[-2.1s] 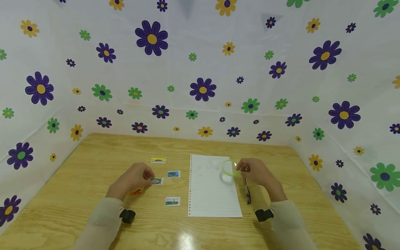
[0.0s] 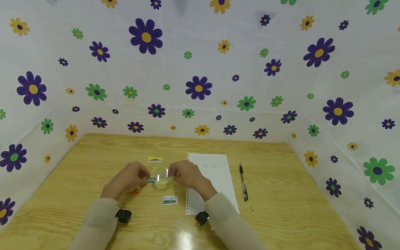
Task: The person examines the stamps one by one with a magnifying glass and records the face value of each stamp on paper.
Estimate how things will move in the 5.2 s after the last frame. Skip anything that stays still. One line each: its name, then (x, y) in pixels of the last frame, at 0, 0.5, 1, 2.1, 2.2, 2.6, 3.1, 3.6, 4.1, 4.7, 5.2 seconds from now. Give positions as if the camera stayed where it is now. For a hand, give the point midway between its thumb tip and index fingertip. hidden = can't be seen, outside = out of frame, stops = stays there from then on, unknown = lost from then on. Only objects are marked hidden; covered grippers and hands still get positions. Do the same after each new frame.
green magnifying glass: (170, 176) (165, 180) (164, 180) (164, 180) (164, 180) (165, 180) (164, 180) (166, 179) (185, 173) (228, 166) (257, 169)
right hand: (173, 176) (171, 178) (170, 179) (170, 179) (170, 179) (170, 179) (170, 179) (172, 178) (190, 173) (230, 166) (257, 169)

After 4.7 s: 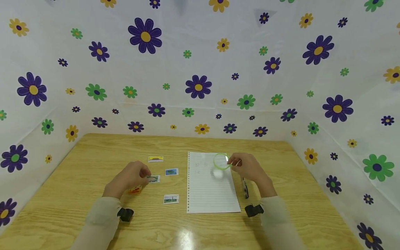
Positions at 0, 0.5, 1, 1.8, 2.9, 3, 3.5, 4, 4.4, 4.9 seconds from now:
green magnifying glass: (228, 165) (257, 167) (272, 170) (274, 175) stops
left hand: (153, 178) (158, 174) (172, 173) (188, 172) unknown
right hand: (230, 165) (257, 167) (272, 170) (274, 174) (272, 168) (268, 167) (246, 168) (240, 170) stops

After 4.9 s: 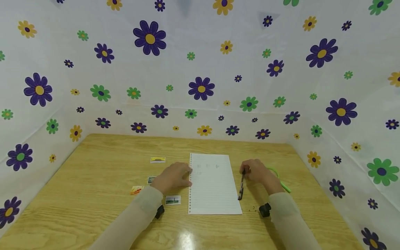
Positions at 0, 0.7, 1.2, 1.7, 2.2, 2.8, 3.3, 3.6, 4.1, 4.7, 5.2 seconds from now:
black pen: (242, 183) (242, 183) (240, 181) (247, 163) (239, 156) (226, 160) stops
right hand: (243, 173) (244, 172) (244, 172) (240, 164) (226, 158) (213, 164) (210, 165) stops

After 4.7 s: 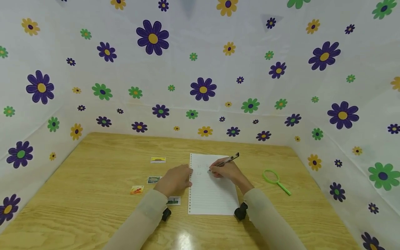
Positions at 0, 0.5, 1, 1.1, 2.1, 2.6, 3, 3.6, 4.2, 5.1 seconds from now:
black pen: (225, 162) (225, 164) (226, 164) (225, 164) (227, 164) (227, 164) (227, 165) (231, 163) (235, 170) (247, 174)
right hand: (211, 167) (211, 169) (212, 168) (212, 167) (214, 168) (214, 168) (214, 168) (218, 166) (227, 164) (242, 165)

